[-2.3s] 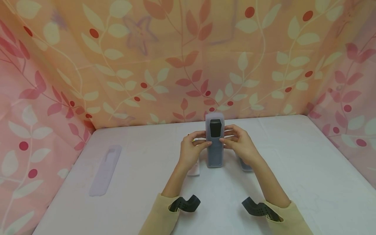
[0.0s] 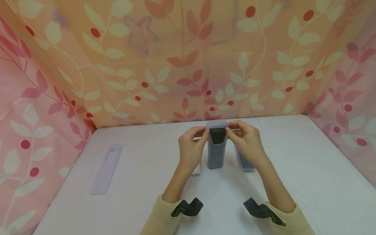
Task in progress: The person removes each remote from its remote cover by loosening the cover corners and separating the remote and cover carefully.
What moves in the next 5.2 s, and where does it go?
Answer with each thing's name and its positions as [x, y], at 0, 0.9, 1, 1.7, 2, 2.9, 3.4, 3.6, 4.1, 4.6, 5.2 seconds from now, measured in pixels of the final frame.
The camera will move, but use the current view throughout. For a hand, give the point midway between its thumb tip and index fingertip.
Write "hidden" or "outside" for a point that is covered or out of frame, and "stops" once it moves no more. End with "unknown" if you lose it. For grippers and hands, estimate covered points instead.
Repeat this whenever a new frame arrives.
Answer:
left hand: [208, 130] [209, 130] [209, 130] [208, 130] [208, 130] [207, 134] [207, 134] [207, 134] [208, 138] [210, 142] [211, 145]
right hand: [225, 129] [227, 128] [227, 128] [226, 129] [226, 128] [227, 133] [226, 134] [226, 134] [226, 139] [223, 142] [222, 147]

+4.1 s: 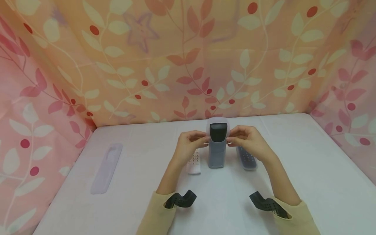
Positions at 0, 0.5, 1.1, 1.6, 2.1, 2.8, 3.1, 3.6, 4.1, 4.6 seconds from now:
left hand: [208, 138] [211, 141] [212, 144] [212, 147] [212, 150] [211, 153] [211, 154] [212, 151] [213, 146] [213, 142]
right hand: [227, 139] [224, 142] [223, 147] [223, 150] [223, 152] [223, 155] [223, 155] [223, 154] [222, 149] [224, 138]

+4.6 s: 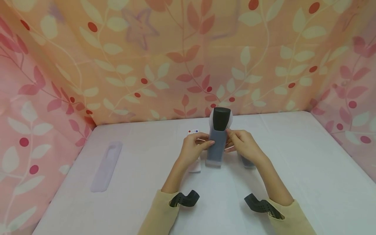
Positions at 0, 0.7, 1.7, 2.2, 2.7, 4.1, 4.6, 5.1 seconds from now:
black remote control: [218, 135] [215, 136] [212, 138] [212, 141] [214, 143] [218, 136] stops
translucent silicone remote cover: [217, 139] [214, 138] [208, 140] [207, 143] [208, 144] [211, 138] stops
left hand: [213, 141] [208, 139] [201, 137] [201, 140] [204, 141] [186, 139] stops
right hand: [224, 136] [230, 127] [229, 128] [229, 133] [230, 138] [237, 133] stops

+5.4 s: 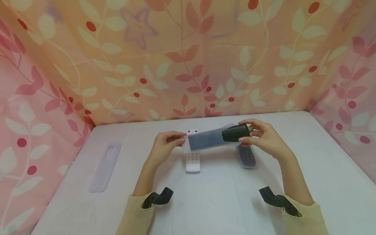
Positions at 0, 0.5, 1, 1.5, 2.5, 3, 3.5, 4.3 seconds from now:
black remote control: [219, 137] [220, 137] [221, 137] [222, 137] [223, 136] [224, 136] [226, 136] [227, 135]
right hand: [239, 133] [239, 133] [240, 133] [242, 132] [244, 133] [245, 132] [247, 132] [248, 132]

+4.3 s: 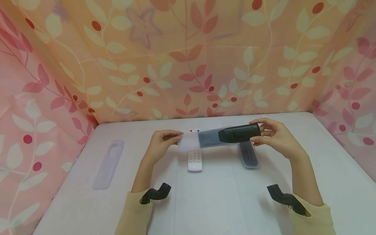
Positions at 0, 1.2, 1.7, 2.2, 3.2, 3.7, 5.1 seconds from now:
black remote control: [230, 135] [233, 134] [236, 134] [237, 132] [228, 137] [231, 136] [241, 130]
translucent silicone remote cover: [207, 138] [203, 138] [202, 138] [203, 137] [195, 148] [193, 149] [184, 145]
left hand: [180, 137] [176, 136] [176, 135] [177, 136] [194, 143] [192, 141] [181, 138]
right hand: [250, 132] [254, 131] [257, 130] [259, 129] [247, 132] [251, 130] [265, 125]

